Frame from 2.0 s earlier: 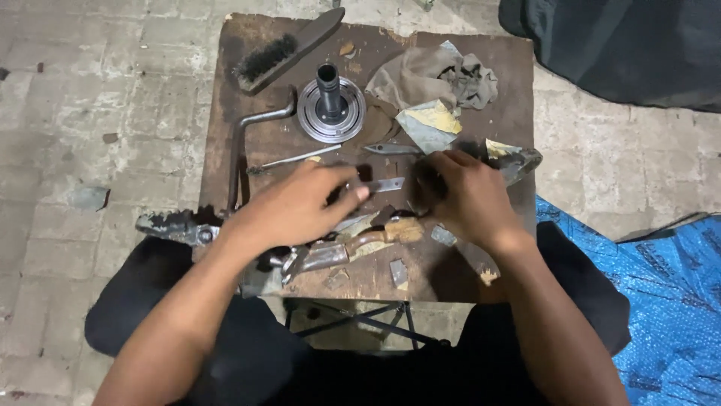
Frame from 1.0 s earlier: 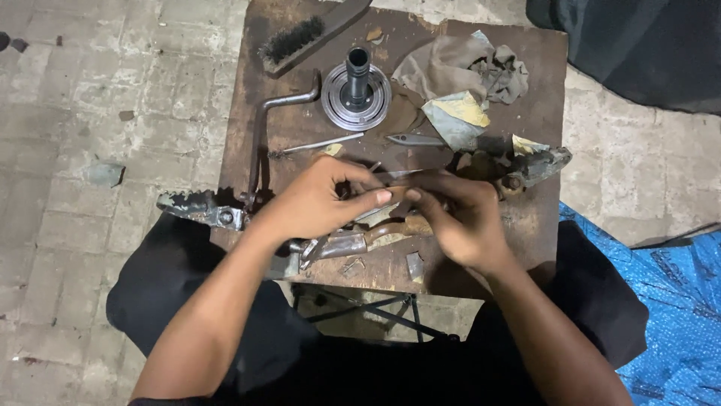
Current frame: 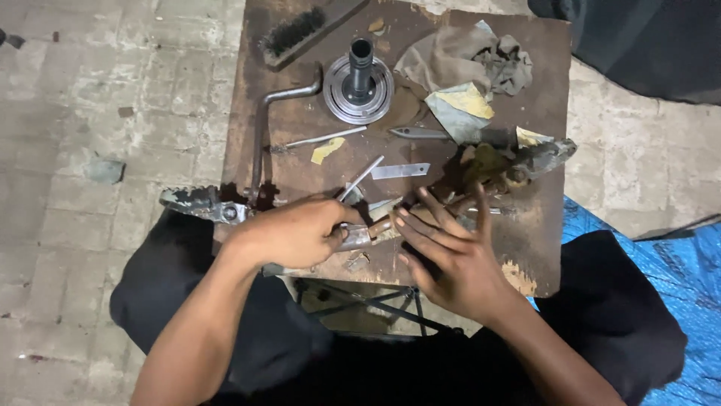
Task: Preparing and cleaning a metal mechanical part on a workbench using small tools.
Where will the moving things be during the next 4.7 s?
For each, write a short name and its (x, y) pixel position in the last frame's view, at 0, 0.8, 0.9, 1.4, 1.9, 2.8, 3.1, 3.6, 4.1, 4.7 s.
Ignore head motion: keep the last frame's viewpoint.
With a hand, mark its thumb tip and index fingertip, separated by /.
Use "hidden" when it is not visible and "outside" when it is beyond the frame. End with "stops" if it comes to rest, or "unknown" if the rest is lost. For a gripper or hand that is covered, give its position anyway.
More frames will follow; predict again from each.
long rusty metal footrest bar: (360, 235) (365, 240) (364, 244) (373, 251) (385, 262) (390, 255) (386, 274) (382, 261) (375, 261) (374, 257)
left hand: (346, 236)/(351, 244) (354, 235)/(353, 247) (352, 242)/(356, 246) (360, 249)/(368, 241) (378, 263)/(381, 248) (362, 248)/(352, 243) (377, 281)/(364, 244) (362, 247)/(353, 222) (356, 236)/(355, 230) (357, 239)/(349, 228)
right hand: (404, 251)/(393, 223) (394, 251)/(385, 239) (403, 245)/(395, 227) (406, 241)/(397, 229) (412, 249)/(413, 230) (419, 243)/(422, 227) (404, 268)/(404, 240) (406, 253)/(405, 231) (404, 246)/(402, 230) (407, 238)/(407, 226)

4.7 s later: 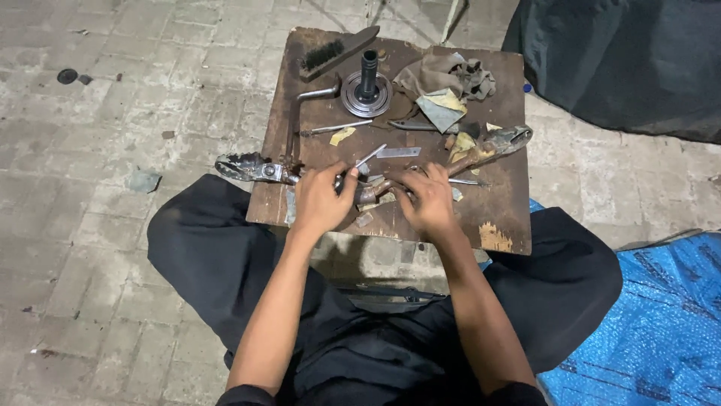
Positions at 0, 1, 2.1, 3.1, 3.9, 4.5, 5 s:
left hand: (354, 172)/(348, 175) (392, 285)/(395, 281) (394, 256)/(403, 262) (347, 158)/(347, 166) (355, 175)/(347, 185) stops
right hand: (392, 191)/(391, 180) (393, 183)/(393, 182) (396, 189)/(398, 194) (404, 207)/(384, 176) (392, 217)/(375, 187) (385, 204)/(383, 172) (387, 202)/(386, 169)

